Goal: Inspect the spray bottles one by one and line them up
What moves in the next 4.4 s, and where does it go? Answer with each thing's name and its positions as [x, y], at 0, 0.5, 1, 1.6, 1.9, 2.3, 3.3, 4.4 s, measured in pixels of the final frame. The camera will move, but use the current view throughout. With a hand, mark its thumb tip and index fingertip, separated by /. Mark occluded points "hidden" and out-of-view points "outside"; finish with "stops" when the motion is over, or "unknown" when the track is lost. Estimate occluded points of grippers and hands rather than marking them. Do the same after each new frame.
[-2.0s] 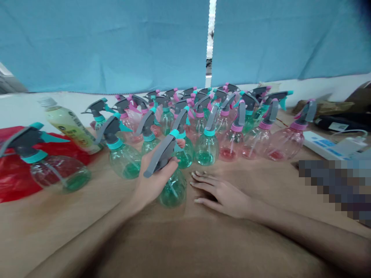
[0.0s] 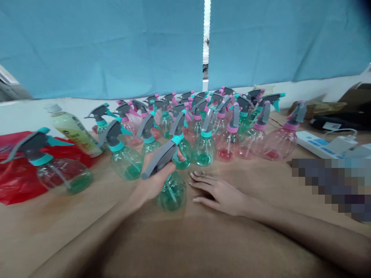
green spray bottle with grey and teal trigger: [169, 180] [170, 183] [157, 190] [83, 185] [88, 175] [94, 168] [92, 163] [92, 163]
green spray bottle with grey and teal trigger: [122, 154] [122, 154] [122, 154] [122, 154] [124, 161] [127, 160] [134, 196] [139, 211]
left hand: [175, 163]/[183, 158] [185, 166]/[177, 145] [164, 195]/[155, 181] [87, 184]/[82, 179] [93, 174]/[80, 165] [100, 168]/[83, 161] [68, 182]/[49, 175] [141, 210]/[131, 170]
right hand: [196, 203]/[189, 184] [196, 203]/[189, 184] [193, 204]/[188, 186] [117, 173]/[126, 150] [112, 167]/[131, 146] [110, 169]/[131, 146] [115, 220]/[145, 187] [122, 242]/[142, 194]

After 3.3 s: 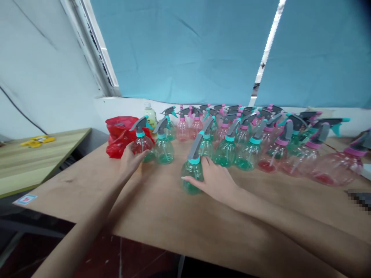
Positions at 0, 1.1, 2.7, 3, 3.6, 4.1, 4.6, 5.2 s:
green spray bottle with grey and teal trigger: [193, 168] [202, 176] [229, 166] stops
left hand: [147, 150]/[137, 142] [211, 172]/[202, 147] [237, 158]/[240, 156] [237, 159]/[241, 160] [241, 156]/[241, 155] [242, 155]/[245, 158] [243, 155]/[247, 157] [240, 156]/[244, 156]
right hand: [185, 177]/[200, 165] [194, 189]/[201, 167] [247, 188]/[238, 174] stops

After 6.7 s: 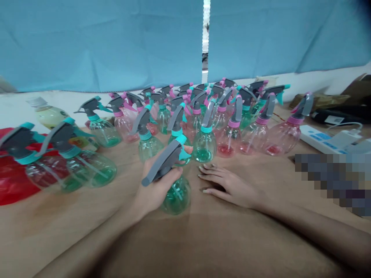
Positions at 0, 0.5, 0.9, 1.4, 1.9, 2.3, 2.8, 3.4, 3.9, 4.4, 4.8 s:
left hand: [182, 166]/[188, 165] [182, 166]/[185, 163] [183, 166]/[182, 167] [182, 166]/[182, 166] [182, 166]/[184, 166] [181, 169]/[191, 156] [179, 170]/[186, 166] [179, 168]/[185, 169] [179, 168]/[181, 168] [179, 168]/[181, 168] [180, 167]/[186, 165]

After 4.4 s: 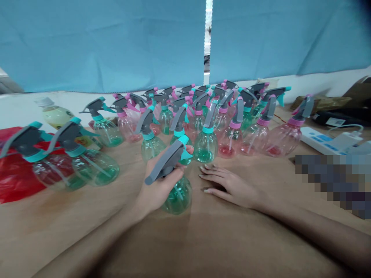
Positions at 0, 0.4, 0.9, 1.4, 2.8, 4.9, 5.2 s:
left hand: [182, 167]/[184, 167] [182, 166]/[188, 164] [182, 166]/[189, 161] [181, 167]/[185, 167] [182, 167]/[188, 161] [181, 165]/[186, 167] [183, 163]/[180, 163]

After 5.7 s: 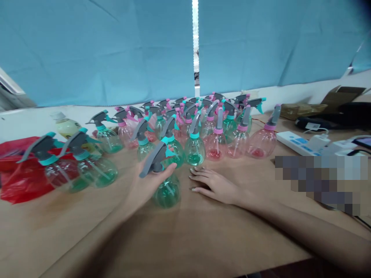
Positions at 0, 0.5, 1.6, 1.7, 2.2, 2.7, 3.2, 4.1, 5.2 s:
green spray bottle with grey and teal trigger: [164, 179] [161, 180] [117, 167] [119, 165] [123, 159] [122, 154] stops
green spray bottle with grey and teal trigger: [146, 148] [146, 148] [146, 148] [146, 153] [150, 151] [149, 153] [148, 176] [169, 191] [172, 177]
left hand: [175, 162]/[169, 152] [168, 182]/[160, 167] [121, 169]/[112, 159] [122, 167]/[113, 157] [126, 162]/[117, 152] [115, 167]/[109, 154] [134, 188]/[126, 163] [177, 174]/[185, 160] [178, 165]/[182, 164]
right hand: [194, 192]/[189, 178] [195, 192]/[189, 179] [141, 163]/[150, 144] [139, 162]/[150, 142] [141, 159]/[154, 140] [139, 161]/[153, 148] [140, 185]/[154, 167] [194, 217]/[191, 184] [203, 198]/[195, 178]

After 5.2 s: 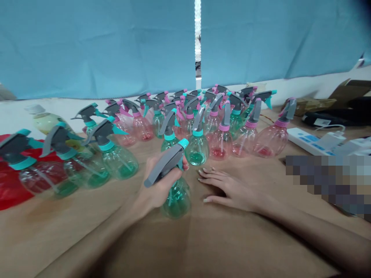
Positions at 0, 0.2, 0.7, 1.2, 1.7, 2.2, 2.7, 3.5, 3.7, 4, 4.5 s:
left hand: [180, 170]/[186, 168] [180, 168]/[187, 163] [182, 163]/[189, 155] [183, 163]/[188, 152] [182, 163]/[188, 157] [182, 162]/[190, 155] [181, 167]/[189, 158] stops
right hand: [208, 204]/[197, 180] [208, 200]/[198, 180] [208, 197]/[202, 176] [209, 197]/[202, 175] [209, 198]/[203, 176] [210, 205]/[203, 175] [210, 202]/[203, 175] [211, 196]/[203, 177] stops

